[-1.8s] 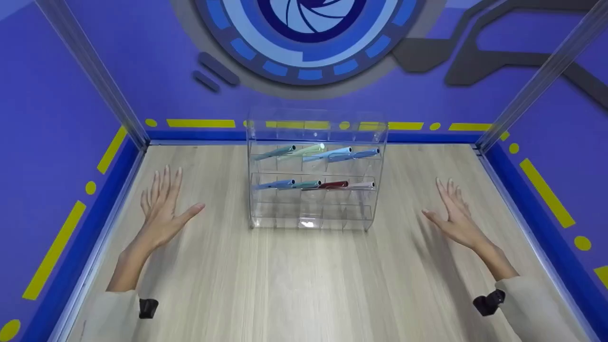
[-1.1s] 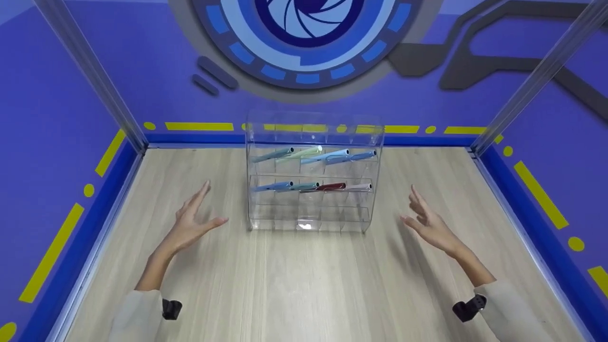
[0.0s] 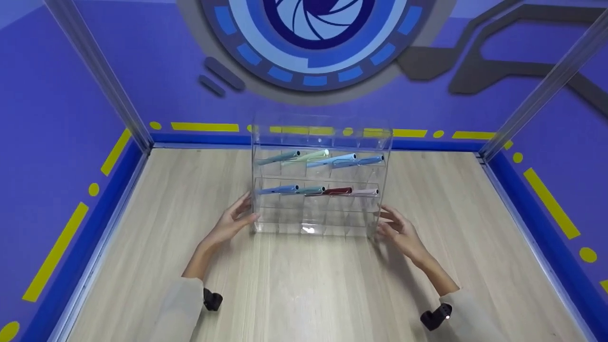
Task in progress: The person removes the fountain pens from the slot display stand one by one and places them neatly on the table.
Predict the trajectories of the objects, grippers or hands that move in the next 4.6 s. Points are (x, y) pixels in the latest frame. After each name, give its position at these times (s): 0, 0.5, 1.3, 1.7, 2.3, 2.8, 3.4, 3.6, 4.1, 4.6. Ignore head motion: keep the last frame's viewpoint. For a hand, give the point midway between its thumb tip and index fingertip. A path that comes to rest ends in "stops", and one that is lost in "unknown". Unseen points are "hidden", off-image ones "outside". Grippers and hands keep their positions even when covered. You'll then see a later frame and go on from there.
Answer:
pale pink fountain pen: (362, 193) (362, 193) (362, 193) (362, 193) (363, 193) (379, 188) (406, 195) (410, 201) (410, 218) (401, 229)
left hand: (256, 207) (257, 195) (260, 191) (258, 195) stops
right hand: (382, 218) (391, 215) (379, 200) (372, 197) (366, 196) (386, 188) (414, 183) (414, 189) (408, 207) (401, 218)

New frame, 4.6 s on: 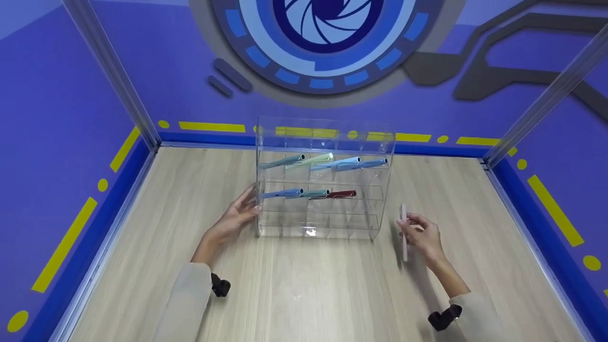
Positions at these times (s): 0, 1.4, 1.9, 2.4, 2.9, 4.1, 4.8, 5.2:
pale pink fountain pen: (404, 233) (392, 245) stops
dark red fountain pen: (339, 195) (339, 195) (339, 195) (339, 195) (339, 195) (337, 194) (353, 190) (360, 192)
right hand: (403, 222) (391, 233) (403, 226) (390, 215) (374, 208) (347, 195) (362, 190) (373, 184)

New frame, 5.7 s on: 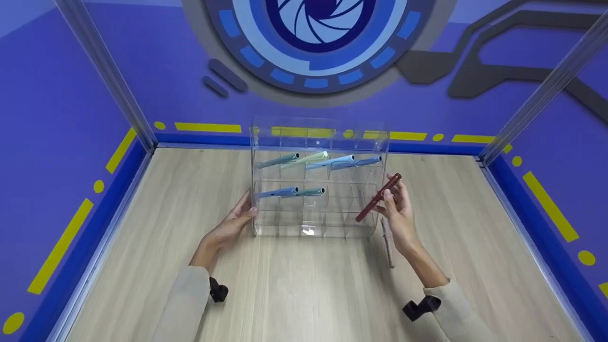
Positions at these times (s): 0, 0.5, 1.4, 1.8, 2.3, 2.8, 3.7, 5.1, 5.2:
dark red fountain pen: (378, 198) (398, 209) (407, 222) (409, 228) (411, 231) (410, 238) (402, 242) stops
right hand: (390, 187) (406, 197) (413, 209) (413, 215) (416, 220) (413, 225) (402, 233) (354, 208) (350, 205)

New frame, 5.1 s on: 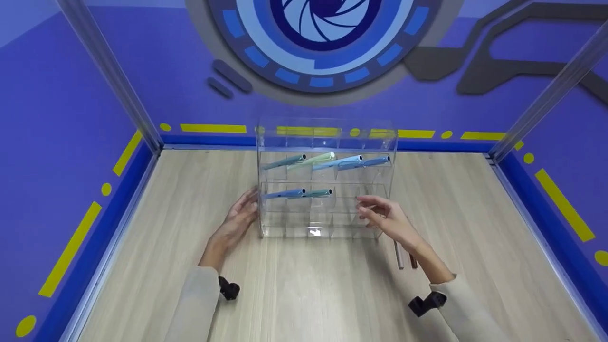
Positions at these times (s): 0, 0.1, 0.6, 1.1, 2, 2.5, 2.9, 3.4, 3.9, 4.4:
teal fountain pen: (315, 194) (315, 194) (315, 194) (315, 194) (337, 186) (358, 195) (371, 204) (378, 214) (389, 219) (400, 218)
right hand: (361, 209) (357, 206) (336, 198) (323, 197) (350, 188) (365, 190) (379, 195) (381, 206) (395, 210) (407, 209)

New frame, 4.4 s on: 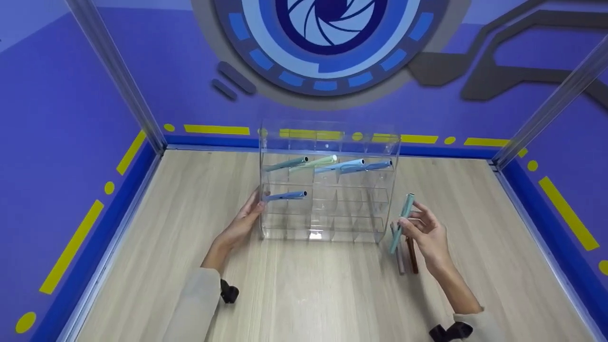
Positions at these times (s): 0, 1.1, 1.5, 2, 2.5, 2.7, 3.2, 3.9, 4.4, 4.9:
teal fountain pen: (402, 223) (426, 231) (428, 237) (425, 247) stops
right hand: (408, 214) (431, 224) (432, 229) (428, 239) (423, 240) (423, 239) (426, 238) (420, 227) (399, 223) (377, 222)

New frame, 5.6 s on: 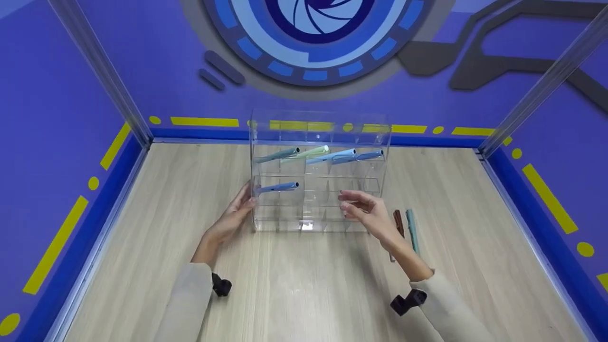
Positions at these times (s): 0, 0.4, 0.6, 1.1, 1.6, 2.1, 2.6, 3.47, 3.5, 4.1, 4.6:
blue fountain pen: (278, 187) (278, 187) (278, 187) (278, 187) (278, 187) (279, 187) (288, 187) (307, 187) (308, 188) (338, 191) (350, 196)
right hand: (346, 204) (337, 199) (328, 197) (309, 191) (294, 193) (291, 190) (300, 191) (319, 189) (320, 189) (347, 184) (357, 188)

